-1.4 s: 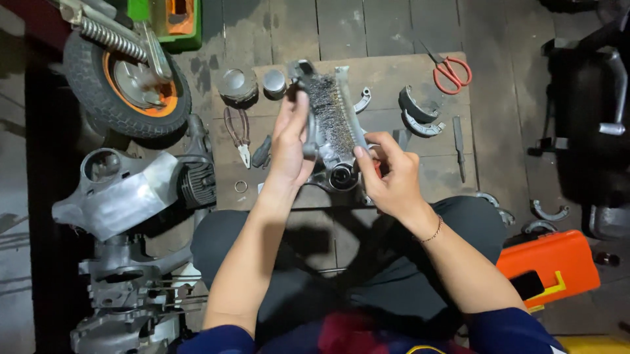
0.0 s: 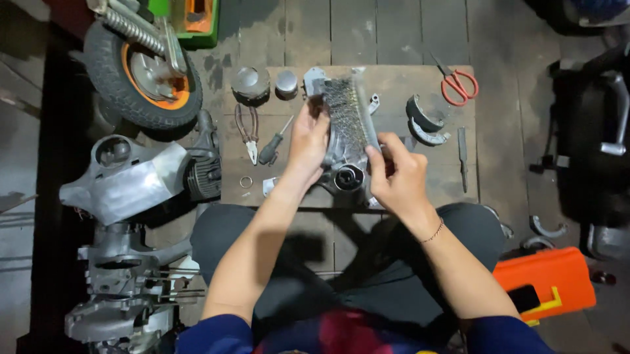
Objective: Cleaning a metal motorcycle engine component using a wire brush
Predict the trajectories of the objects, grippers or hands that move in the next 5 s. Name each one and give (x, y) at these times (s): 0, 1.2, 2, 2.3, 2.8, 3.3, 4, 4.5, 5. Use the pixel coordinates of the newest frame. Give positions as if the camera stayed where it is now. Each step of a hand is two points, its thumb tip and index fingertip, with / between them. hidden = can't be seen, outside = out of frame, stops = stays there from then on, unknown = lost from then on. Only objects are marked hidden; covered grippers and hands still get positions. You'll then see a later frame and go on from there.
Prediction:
wire brush with red handle: (360, 126) (342, 137) (365, 126) (363, 126) (341, 145) (359, 131) (356, 128) (346, 142) (356, 126)
curved grey metal brake shoe: (328, 123) (308, 109) (334, 130) (332, 124) (305, 113) (331, 122) (331, 123) (314, 112) (328, 125)
left hand: (328, 114)/(322, 93) (307, 93)/(307, 80) (336, 117)/(332, 101) (331, 110)/(331, 103) (308, 97)/(303, 88) (326, 105)/(329, 101) (326, 106)/(328, 103) (303, 93)/(305, 90) (323, 104)/(325, 100)
right hand: (372, 149)/(371, 146) (356, 163)/(355, 158) (377, 150)/(375, 149) (373, 152)/(373, 150) (354, 168)/(352, 166) (368, 156)/(362, 155) (365, 154)/(362, 153) (356, 163)/(355, 163) (366, 153)/(363, 151)

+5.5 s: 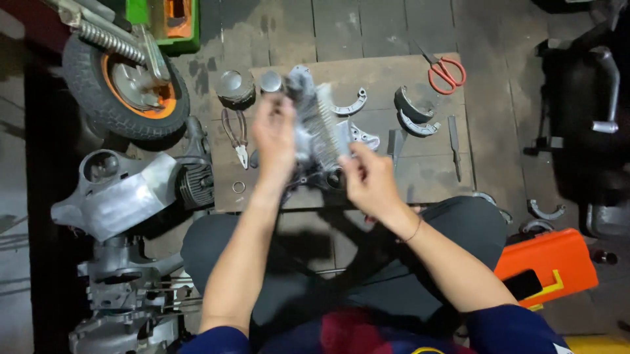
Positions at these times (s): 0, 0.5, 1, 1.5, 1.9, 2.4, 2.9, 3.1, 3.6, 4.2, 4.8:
wire brush with red handle: (329, 136) (330, 136) (382, 121) (381, 114) (376, 115) (375, 116) (371, 115) (367, 117) (363, 120) (356, 121) (355, 124)
curved grey metal brake shoe: (299, 120) (298, 113) (295, 105) (294, 103) (290, 104) (299, 109) (303, 113) (301, 108) (311, 116) (325, 121) (321, 121)
left hand: (287, 102)/(290, 98) (290, 101)/(293, 92) (290, 100)/(297, 83) (284, 94)/(295, 74) (283, 101)/(297, 89) (290, 103)/(309, 90) (290, 107)/(307, 92) (292, 103)/(309, 95) (302, 100)/(309, 94) (317, 107)/(322, 97) (316, 109)/(319, 97)
right hand: (343, 160)/(342, 158) (344, 161)/(345, 159) (382, 149)/(379, 151) (380, 140)/(377, 146) (375, 140)/(373, 146) (375, 141)/(377, 149) (371, 141)/(373, 150) (366, 144)/(365, 150) stops

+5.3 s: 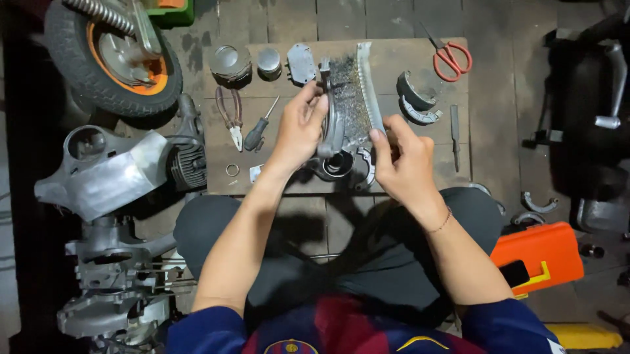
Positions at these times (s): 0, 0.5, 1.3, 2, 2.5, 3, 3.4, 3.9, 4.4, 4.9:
wire brush with red handle: (364, 106) (418, 84) (393, 91) (403, 84) (398, 85) (393, 90) (386, 92) (321, 137) (338, 123) (326, 133)
curved grey metal brake shoe: (332, 110) (321, 108) (336, 130) (302, 97) (316, 84) (305, 95) (286, 95) (276, 102) (303, 117) (292, 107)
left hand: (325, 99)/(331, 89) (299, 79)/(340, 91) (341, 95)/(351, 110) (289, 64)/(301, 80) (324, 87)/(311, 98) (286, 69)/(306, 83) (262, 60)/(282, 83) (263, 60)/(282, 81) (293, 74)/(308, 97) (275, 61)/(299, 74)
right hand: (377, 133)/(375, 135) (419, 111)/(404, 112) (395, 119)/(387, 121) (404, 112)/(391, 118) (401, 114)/(388, 120) (397, 116)/(384, 122) (386, 120)/(383, 131) (345, 161)/(353, 165) (356, 149)/(355, 148) (344, 160)/(346, 161)

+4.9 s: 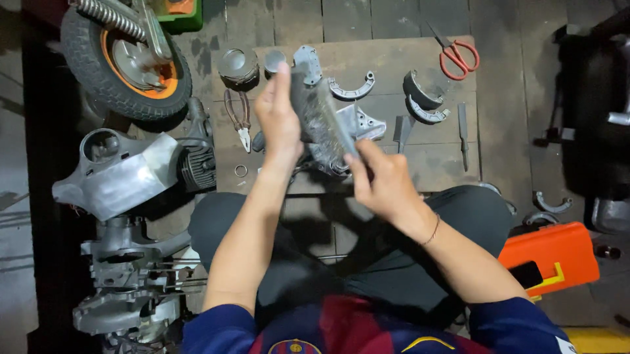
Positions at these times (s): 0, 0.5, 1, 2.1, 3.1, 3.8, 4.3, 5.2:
wire brush with red handle: (333, 132) (367, 105) (391, 88) (362, 109) (360, 112) (367, 107) (400, 94) (369, 113)
curved grey metal brake shoe: (299, 106) (326, 120) (307, 117) (297, 111) (334, 131) (339, 132) (290, 115) (301, 117)
left hand: (283, 62)/(306, 74) (314, 80)/(328, 102) (306, 66)/(303, 106) (290, 63)/(294, 95) (320, 101)/(337, 110) (328, 100)/(337, 122) (283, 65)/(294, 90) (291, 73)/(302, 100)
right hand: (351, 158)/(353, 159) (372, 132)/(376, 139) (402, 114)/(394, 120) (370, 134)/(370, 143) (363, 138)/(359, 144) (375, 132)/(369, 137) (398, 121)/(396, 133) (368, 142)/(371, 146)

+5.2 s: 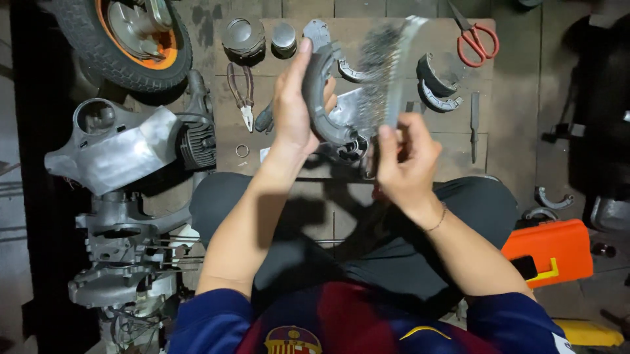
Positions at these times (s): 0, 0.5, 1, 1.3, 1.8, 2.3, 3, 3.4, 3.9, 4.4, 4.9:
wire brush with red handle: (387, 96) (395, 95) (384, 105) (357, 116) (391, 102) (353, 120) (416, 74) (410, 72) (412, 72) (415, 73) (409, 71)
curved grey metal brake shoe: (315, 96) (281, 83) (280, 79) (323, 103) (262, 84) (314, 99) (276, 85) (310, 77) (307, 77) (323, 94) (319, 83)
left hand: (307, 46)/(316, 77) (261, 31)/(283, 51) (263, 28)/(285, 45) (318, 55)/(316, 93) (235, 32)/(269, 28) (301, 54)/(315, 89) (253, 33)/(267, 72) (290, 29)/(304, 63) (281, 34)/(319, 42) (318, 38)/(320, 53) (298, 38)/(341, 46)
right hand: (384, 128)/(387, 133) (395, 124)/(400, 125) (387, 131)/(393, 129) (366, 138)/(374, 138) (393, 128)/(400, 132) (365, 142)/(372, 141) (411, 100)/(409, 115) (408, 93)/(407, 116) (414, 91)/(410, 110) (413, 86)/(411, 107) (407, 94)/(403, 108)

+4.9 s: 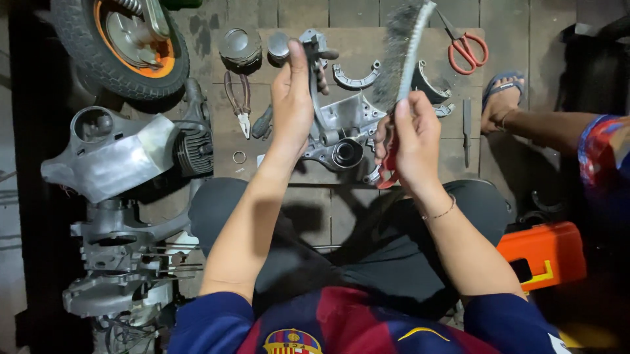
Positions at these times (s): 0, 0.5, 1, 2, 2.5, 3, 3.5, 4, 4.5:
wire brush with red handle: (402, 79) (380, 97) (401, 81) (426, 72) (381, 89) (379, 92) (400, 83) (401, 85) (417, 72)
curved grey metal brake shoe: (315, 90) (332, 107) (335, 107) (337, 101) (317, 82) (323, 93) (295, 70) (338, 97) (313, 83)
left hand: (295, 49)/(336, 56) (328, 63)/(327, 94) (345, 73)/(356, 70) (356, 82)/(352, 76) (318, 58)/(321, 61) (339, 73)/(345, 74) (308, 47)/(310, 49) (362, 83)/(356, 77) (329, 60)/(333, 60)
right hand: (400, 101)/(397, 114) (384, 124)/(388, 126) (404, 108)/(405, 118) (426, 96)/(410, 100) (385, 115)/(379, 121) (382, 116)/(380, 127) (400, 111)/(399, 125) (398, 114)/(387, 117) (418, 98)/(406, 105)

